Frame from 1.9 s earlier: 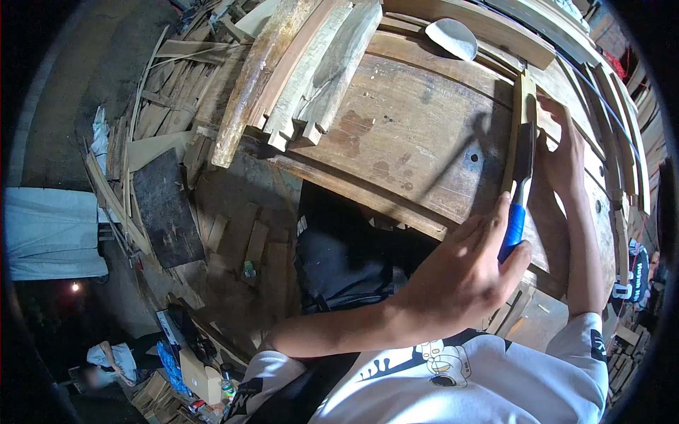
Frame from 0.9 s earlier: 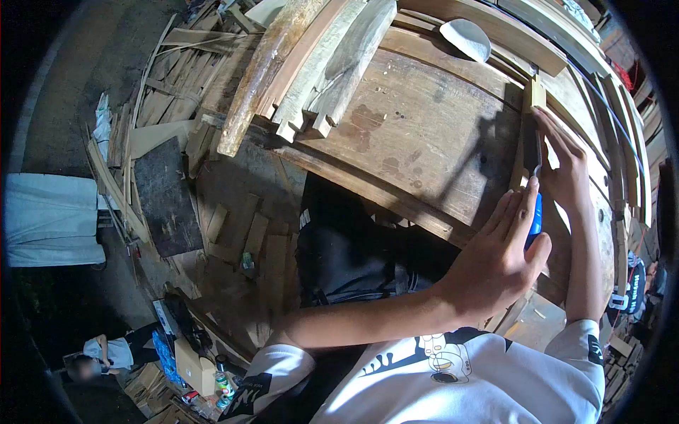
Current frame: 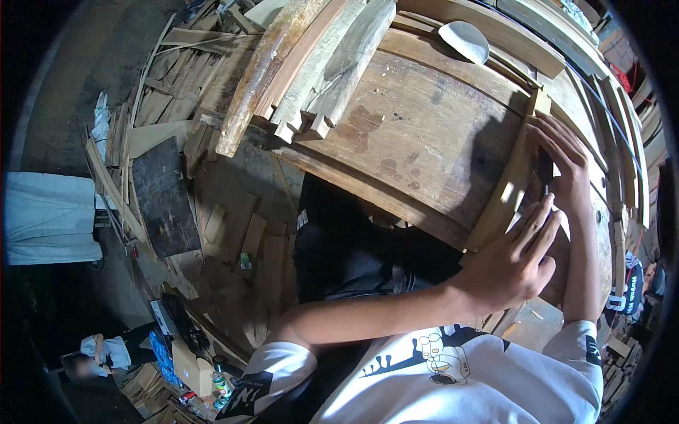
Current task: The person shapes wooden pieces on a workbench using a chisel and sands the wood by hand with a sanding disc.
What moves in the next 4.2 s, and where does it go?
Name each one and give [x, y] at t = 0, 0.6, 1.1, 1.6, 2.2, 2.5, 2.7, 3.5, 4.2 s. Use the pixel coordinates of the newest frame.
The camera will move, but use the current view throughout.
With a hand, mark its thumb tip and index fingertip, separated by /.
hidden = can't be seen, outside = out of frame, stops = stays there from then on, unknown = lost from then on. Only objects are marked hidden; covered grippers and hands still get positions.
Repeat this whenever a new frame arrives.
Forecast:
blue-handled chisel: [547, 191] [542, 214] [537, 208] [541, 198] [552, 186] [552, 188] [551, 182] [549, 199] [550, 194]
left hand: [540, 264]/[526, 260] [503, 247]/[513, 186] [495, 246]/[509, 183] [491, 242]/[507, 183] [493, 239]/[509, 184] [494, 238]/[509, 183] [493, 237]/[508, 185] [492, 242]/[509, 183] [493, 246]/[527, 218]
right hand: [537, 159]/[532, 127] [534, 160]/[525, 131] [525, 161]/[516, 135] [529, 155]/[519, 137] [532, 145]/[525, 136] [528, 146]/[520, 135] [529, 143]/[521, 131] [523, 152]/[516, 136] [528, 146]/[520, 131]

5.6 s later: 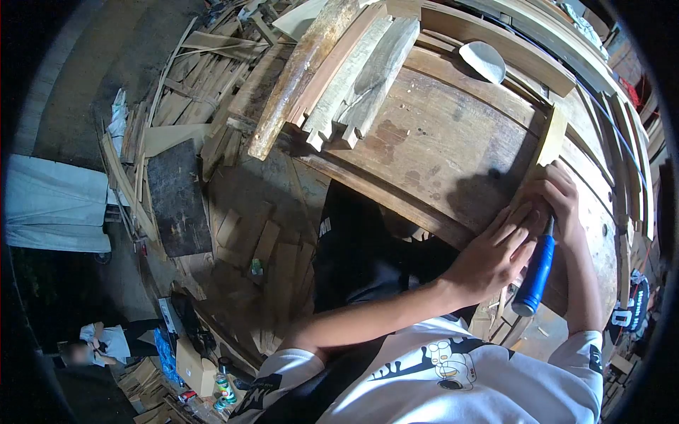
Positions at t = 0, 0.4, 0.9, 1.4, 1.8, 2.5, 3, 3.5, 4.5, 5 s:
blue-handled chisel: [548, 232] [542, 247] [546, 229] [552, 228] [556, 214] [559, 212] [537, 225] [529, 205] [527, 191] [531, 188]
pale curved wooden slat with tenons: [532, 188] [533, 189] [534, 187] [533, 192] [532, 189] [535, 186] [544, 188] [539, 181] [546, 185] [545, 188]
left hand: [520, 263]/[536, 227] [515, 268]/[529, 249] [509, 259]/[526, 224] [509, 255]/[527, 221] [509, 256]/[525, 224] [514, 270]/[530, 219] [579, 219]/[569, 167] [540, 212]/[527, 150] [530, 190]/[527, 166] [529, 189]/[531, 161]
right hand: [528, 205]/[530, 186] [519, 228]/[536, 212] [525, 208]/[540, 203] [532, 198]/[547, 200] [535, 188]/[552, 192] [536, 189]/[554, 190] [533, 189]/[542, 165] [538, 175]/[546, 160] [564, 145]/[576, 119] [559, 146]/[570, 119]

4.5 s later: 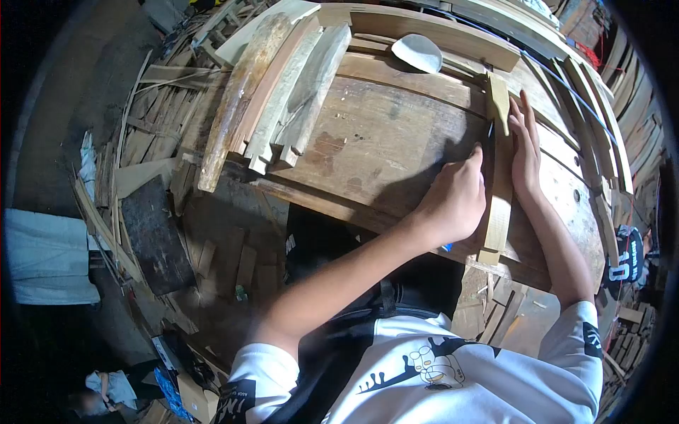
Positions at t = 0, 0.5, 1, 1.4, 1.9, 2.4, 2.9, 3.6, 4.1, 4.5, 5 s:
blue-handled chisel: [475, 175] [479, 171] [477, 189] [478, 199] [441, 146] [384, 93] hidden hidden [379, 101] stops
pale curved wooden slat with tenons: [501, 164] [501, 167] [503, 167] [501, 173] [498, 171] [490, 174] [479, 175] [468, 174] [471, 168] [474, 174] [477, 169]
round sanding disc: [418, 53] [418, 53] [418, 53] [418, 53] [418, 53] [418, 53] [421, 51] [414, 43] [456, 78] [495, 119] [477, 159]
left hand: [480, 173]/[474, 149] [479, 172]/[477, 144] [475, 194]/[473, 173] [482, 201]/[479, 178] [443, 144]/[439, 117] [383, 99]/[380, 76] [442, 78]/[428, 61] [441, 68]/[431, 57] [454, 64]/[460, 41] [490, 115]/[490, 103] [487, 132]/[476, 122]
right hand: [512, 119]/[523, 91] [508, 122]/[517, 92] [508, 121]/[518, 92] [504, 122]/[515, 94] [495, 124]/[512, 94] [474, 160]/[479, 113] [479, 162]/[469, 126] [472, 145]/[474, 125] [497, 129]/[499, 95] [505, 122]/[499, 105] [503, 118]/[494, 101]

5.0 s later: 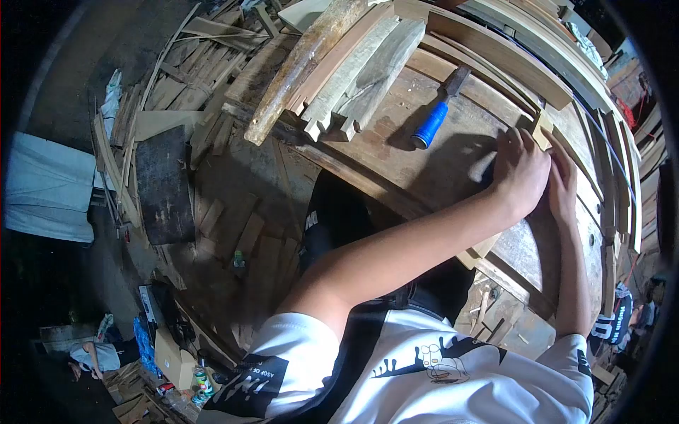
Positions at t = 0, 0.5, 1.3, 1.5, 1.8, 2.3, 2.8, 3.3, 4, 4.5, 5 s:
pale curved wooden slat with tenons: [515, 191] [510, 196] [508, 178] [505, 178] [504, 181] [502, 183] [508, 177] [500, 182] [507, 182] [510, 179] [506, 174]
round sanding disc: [523, 181] [494, 218] [513, 176] [517, 169] [480, 201] [476, 208] [508, 182] [522, 166] [537, 145] [543, 138] [530, 149]
left hand: [534, 159]/[525, 148] [488, 237]/[480, 219] [501, 196]/[501, 170] [508, 187]/[507, 162] [473, 223]/[470, 187] [472, 229]/[468, 195] [500, 198]/[496, 174] [513, 181]/[510, 160] [496, 206]/[485, 176] [498, 205]/[487, 174] [503, 191]/[486, 164]
right hand: [549, 151]/[543, 133] [543, 154]/[539, 138] [543, 157]/[539, 142] [543, 158]/[539, 143] [544, 156]/[542, 141] [545, 160]/[544, 143] [542, 159]/[539, 144] [541, 162]/[543, 145] [549, 166]/[545, 141] [553, 157]/[551, 131] [538, 168]/[535, 141]

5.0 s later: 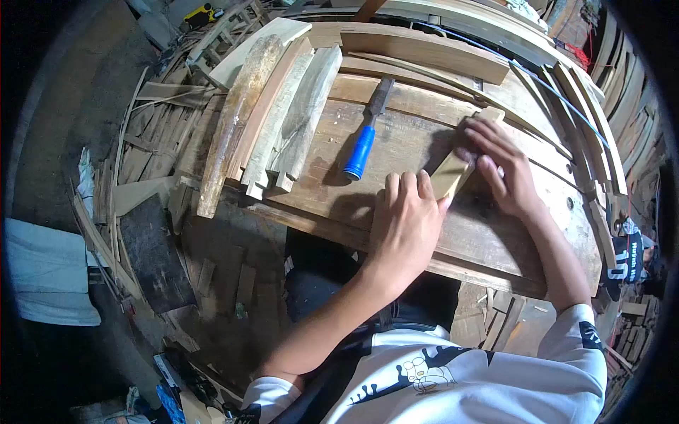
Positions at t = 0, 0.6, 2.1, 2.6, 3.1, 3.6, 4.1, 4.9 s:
pale curved wooden slat with tenons: [446, 178] [438, 176] [439, 177] [446, 179] [441, 184] [453, 187] [451, 188] [459, 189]
round sanding disc: [470, 141] [445, 167] [444, 174] [461, 150] [446, 170] [447, 197] [440, 208] [447, 196]
left hand: [446, 197]/[423, 175] [433, 183]/[418, 184] [433, 180]/[417, 191] [430, 175]/[416, 187] [429, 168]/[415, 163] [454, 227]/[440, 176] [440, 248]/[434, 198] [461, 244]/[443, 183]
right hand: [482, 158]/[472, 131] [461, 187]/[447, 146] [453, 205]/[443, 156] [470, 170]/[461, 130] [458, 186]/[446, 148] [478, 162]/[463, 150] [476, 160]/[462, 150] [471, 167]/[461, 150]

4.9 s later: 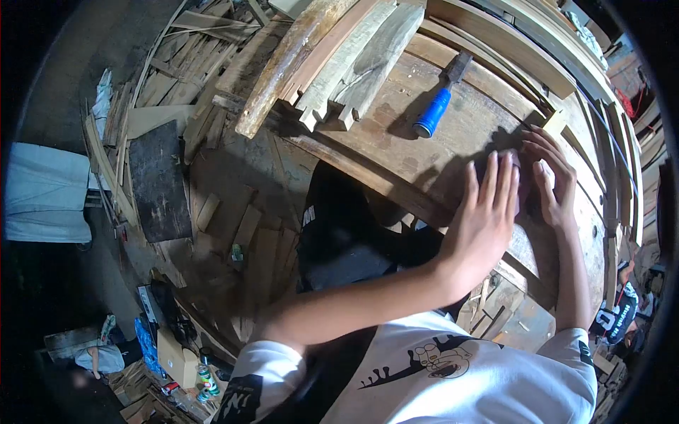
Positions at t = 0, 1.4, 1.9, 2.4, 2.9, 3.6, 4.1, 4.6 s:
pale curved wooden slat with tenons: [517, 180] [519, 161] [511, 159] [596, 98] [616, 172] [606, 176] [617, 190] [617, 190]
round sanding disc: [507, 182] [480, 126] [452, 139] [486, 161] [487, 162] [488, 162] [470, 154] [481, 164]
left hand: [505, 234]/[510, 168] [447, 119]/[469, 135] [426, 143]/[423, 138] [482, 178]/[461, 172] [481, 178]/[466, 170] [481, 176]/[465, 172] [438, 134]/[424, 79] [348, 77]/[317, 51]
right hand: [535, 163]/[527, 144] [530, 185]/[546, 160] [535, 183]/[553, 161] [605, 148]/[618, 146] [624, 184]/[628, 185] [611, 187]/[618, 188] [489, 200]/[486, 156] [500, 193]/[499, 177]

